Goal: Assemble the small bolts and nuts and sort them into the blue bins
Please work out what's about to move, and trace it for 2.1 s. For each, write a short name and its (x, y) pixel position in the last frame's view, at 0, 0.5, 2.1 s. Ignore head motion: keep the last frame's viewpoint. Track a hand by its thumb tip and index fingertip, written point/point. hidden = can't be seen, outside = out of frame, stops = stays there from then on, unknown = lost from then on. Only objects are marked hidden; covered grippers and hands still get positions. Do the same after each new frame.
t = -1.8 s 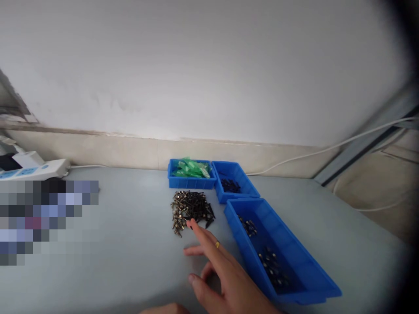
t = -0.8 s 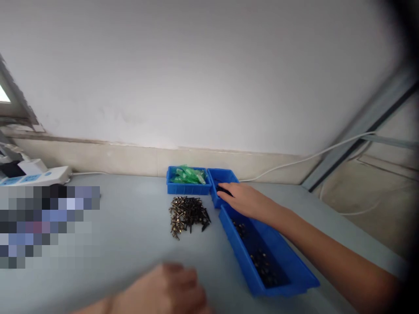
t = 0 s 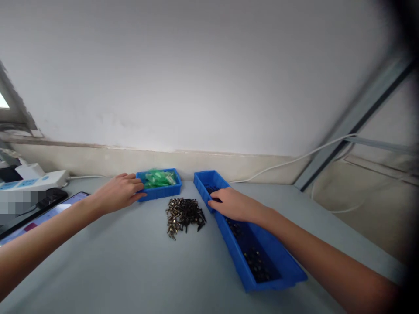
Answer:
blue bin with green bags: (158, 184) (143, 192) (144, 205)
small blue bin with black bolts: (212, 187) (204, 188) (198, 187)
large blue bin with nuts: (258, 249) (258, 249) (255, 229)
left hand: (148, 193)/(139, 196) (146, 210)/(135, 217) (158, 229)/(146, 238)
right hand: (210, 200)/(214, 210) (212, 205)/(215, 214) (237, 252)/(227, 235)

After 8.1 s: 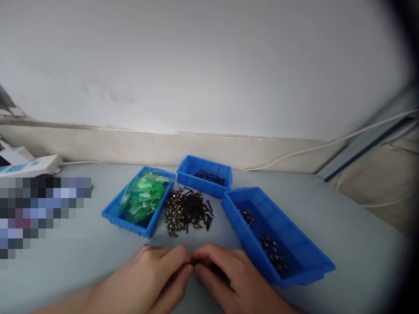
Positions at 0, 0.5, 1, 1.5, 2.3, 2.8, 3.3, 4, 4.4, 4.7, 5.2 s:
black bolt: (193, 261) (194, 258) (190, 254) (192, 252) hidden hidden hidden hidden hidden hidden hidden
left hand: (187, 267)/(186, 284) (185, 264)/(190, 275) (186, 255)/(186, 268) (186, 254)/(182, 272) (188, 261)/(186, 274) (187, 284)/(185, 294) (188, 283)/(184, 295) (189, 284)/(185, 295) (186, 285)/(185, 295) (185, 286)/(186, 294) (186, 282)/(187, 292)
right hand: (197, 267)/(190, 273) (205, 262)/(195, 264) (201, 281)/(191, 277) (211, 268)/(194, 265) (216, 260)/(197, 232) (207, 246)/(204, 200) (194, 202)/(206, 175) (198, 201)/(196, 179) (208, 258)/(186, 234) (211, 264)/(190, 260) (198, 260)/(185, 266)

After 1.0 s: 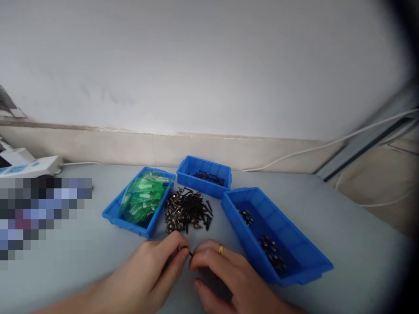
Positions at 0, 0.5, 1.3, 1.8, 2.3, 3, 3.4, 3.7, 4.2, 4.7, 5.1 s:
left hand: (186, 254)/(186, 267) (186, 253)/(182, 271) (188, 260)/(186, 273) (187, 283)/(186, 293) (188, 283)/(184, 294) (189, 283)/(186, 294) (187, 284)/(186, 294) (186, 285)/(186, 293) (186, 281)/(187, 291) (186, 265)/(189, 272) (186, 265)/(187, 278)
right hand: (202, 280)/(191, 276) (211, 267)/(194, 264) (216, 259)/(197, 231) (207, 245)/(204, 200) (194, 202)/(206, 175) (198, 201)/(195, 179) (208, 258)/(187, 234) (211, 263)/(190, 259) (198, 259)/(185, 265) (198, 259)/(192, 256) (198, 260)/(192, 255)

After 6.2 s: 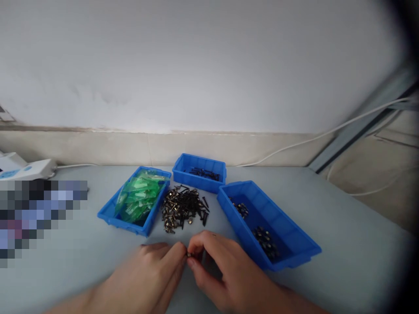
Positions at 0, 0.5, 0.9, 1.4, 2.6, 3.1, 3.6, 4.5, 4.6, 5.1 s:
black bolt with metal nut: hidden hidden hidden hidden hidden hidden hidden hidden (186, 235) (189, 243)
left hand: (180, 261)/(182, 278) (184, 262)/(183, 277) (184, 261)/(180, 281) (182, 265)/(181, 280) (184, 270)/(182, 285) (184, 272)/(182, 287) (183, 273)/(181, 286) (184, 273)/(185, 283) stops
right hand: (194, 261)/(192, 265) (199, 264)/(193, 266) (199, 265)/(193, 265) (198, 258)/(196, 264) (205, 237)/(206, 200) (226, 216)/(237, 182) (198, 252)/(183, 230) (195, 256)/(179, 244) (195, 257)/(179, 243) (196, 256)/(187, 259)

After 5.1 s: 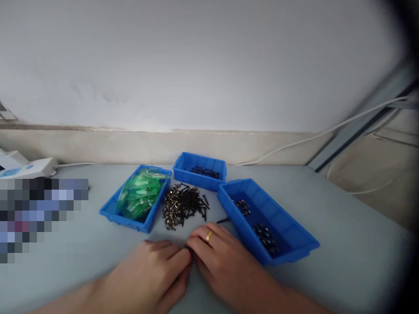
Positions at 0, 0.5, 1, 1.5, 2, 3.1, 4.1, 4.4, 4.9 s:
black bolt with metal nut: (189, 241) (192, 249) (190, 249) (189, 252) (187, 246) (188, 251) (187, 254) (187, 252) (188, 256)
left hand: (185, 271)/(186, 281) (184, 265)/(187, 270) (183, 264)/(188, 265) (184, 260)/(189, 258) (183, 256)/(186, 257) (182, 257)/(188, 262) (186, 261)/(184, 272) (187, 257)/(183, 271) (191, 263)/(181, 276)
right hand: (197, 254)/(188, 256) (195, 254)/(178, 242) (194, 255)/(179, 235) (194, 250)/(175, 235) (190, 251)/(191, 261) (193, 259)/(196, 269) (193, 248)/(195, 264) (195, 255)/(196, 269) (194, 262)/(196, 273)

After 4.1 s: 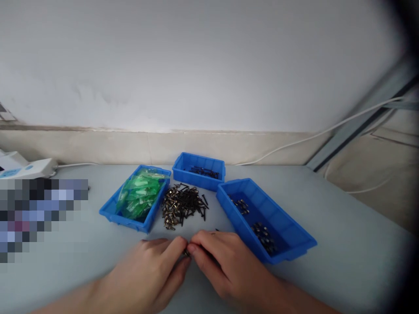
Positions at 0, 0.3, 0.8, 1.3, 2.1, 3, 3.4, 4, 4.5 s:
right hand: (192, 247)/(194, 262) (194, 253)/(195, 267) (193, 260)/(196, 271) (195, 261)/(194, 270) (196, 255)/(202, 272) (189, 276)/(189, 276) (187, 269)/(184, 270) (193, 256)/(182, 236) (206, 235)/(210, 194)

